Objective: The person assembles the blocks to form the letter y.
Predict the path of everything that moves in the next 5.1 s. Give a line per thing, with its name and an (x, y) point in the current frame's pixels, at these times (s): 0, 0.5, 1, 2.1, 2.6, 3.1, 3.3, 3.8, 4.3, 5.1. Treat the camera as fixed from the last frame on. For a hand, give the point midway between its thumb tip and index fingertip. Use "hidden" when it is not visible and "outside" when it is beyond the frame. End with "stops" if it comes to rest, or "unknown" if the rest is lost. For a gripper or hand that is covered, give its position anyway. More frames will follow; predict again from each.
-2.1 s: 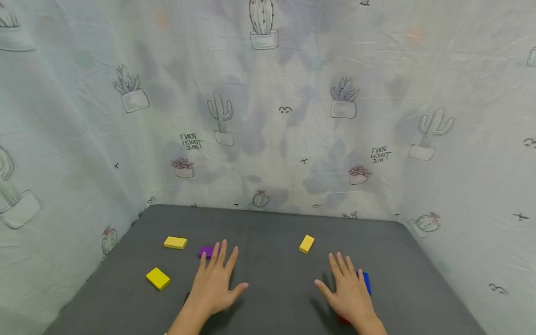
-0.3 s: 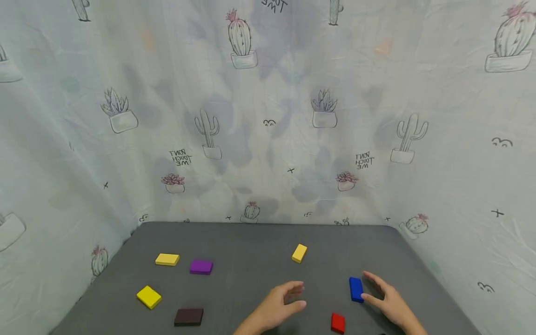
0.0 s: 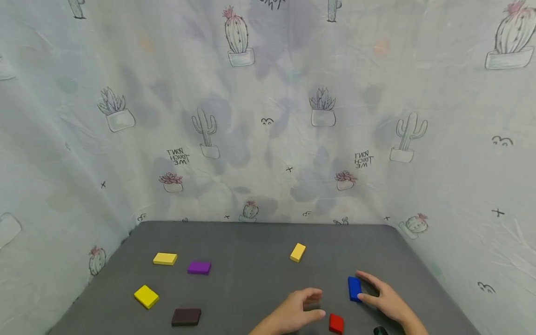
blue rectangular block: (355, 288) (355, 288) (355, 283) (352, 282) (352, 282) (354, 280) (355, 280) (355, 279) (356, 278) (345, 275)
small red block: (336, 324) (336, 324) (336, 318) (336, 319) (336, 319) (335, 318) (334, 317) (331, 314) (328, 309) (305, 296)
left hand: (322, 306) (335, 315) (337, 317) (340, 321) (340, 321) (339, 321) (338, 319) (335, 316) (332, 311) (307, 298)
right hand: (355, 284) (351, 283) (351, 282) (349, 282) (349, 282) (351, 279) (351, 279) (352, 278) (353, 277) (342, 275)

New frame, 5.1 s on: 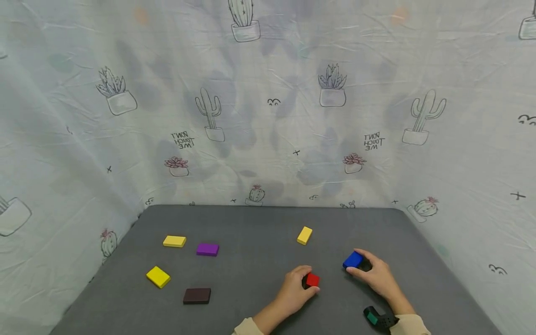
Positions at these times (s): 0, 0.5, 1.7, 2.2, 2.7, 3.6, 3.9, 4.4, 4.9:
blue rectangular block: (353, 261) (335, 258) (303, 253) (299, 250) stops
small red block: (312, 280) (304, 276) (294, 272) (291, 268) (289, 266) stops
left hand: (315, 282) (305, 278) (295, 272) (292, 270) (290, 267) (290, 267) (291, 266) (291, 264) (291, 262)
right hand: (350, 260) (332, 257) (300, 253) (295, 251) (292, 249) (293, 250) (296, 244) (303, 242) (301, 244)

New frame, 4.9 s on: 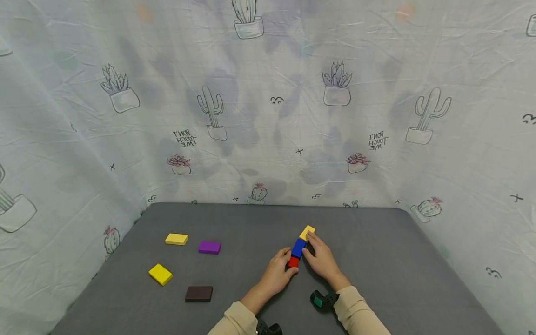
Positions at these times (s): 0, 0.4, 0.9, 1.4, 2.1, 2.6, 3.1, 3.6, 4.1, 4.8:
left hand: (293, 261) (293, 259) (294, 259) (294, 260) (293, 256) (286, 261) (266, 264) (237, 268) (199, 276) (196, 290)

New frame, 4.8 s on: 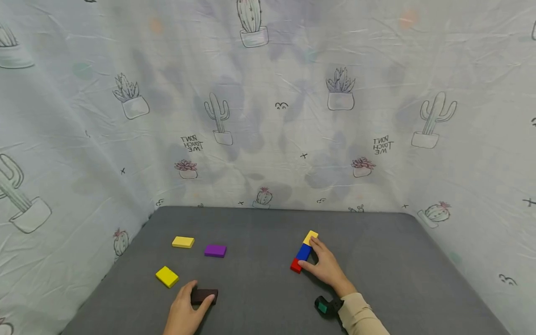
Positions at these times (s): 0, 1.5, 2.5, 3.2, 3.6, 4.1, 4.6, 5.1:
dark brown rectangular block: (204, 297) (205, 296) (203, 292) (208, 291) (214, 286) (224, 281) (241, 270) (257, 263)
left hand: (201, 292) (203, 298) (199, 296) (204, 293) (210, 290) (221, 282) (237, 270) (253, 263)

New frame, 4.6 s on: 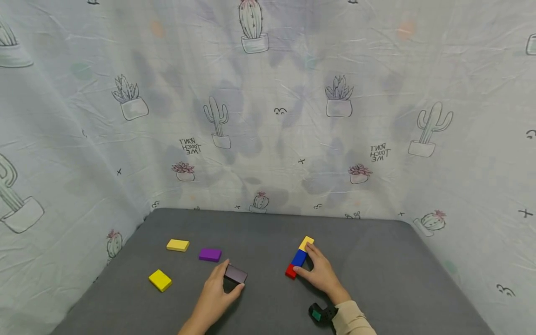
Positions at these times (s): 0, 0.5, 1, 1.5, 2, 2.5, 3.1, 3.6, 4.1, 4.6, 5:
dark brown rectangular block: (236, 274) (252, 268) (264, 265) (272, 261) (274, 263) stops
left hand: (232, 274) (249, 268) (261, 265) (269, 261) (272, 264) (274, 264) (276, 263) (277, 262) (275, 263) (273, 260) (268, 258)

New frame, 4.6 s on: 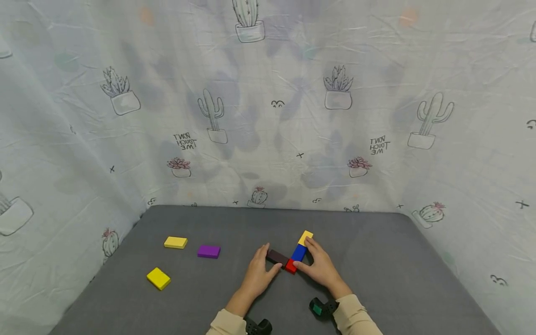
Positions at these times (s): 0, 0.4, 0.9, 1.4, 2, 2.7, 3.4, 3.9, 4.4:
left hand: (273, 256) (267, 254) (249, 250) (215, 246) (193, 251) (199, 254) (201, 255) stops

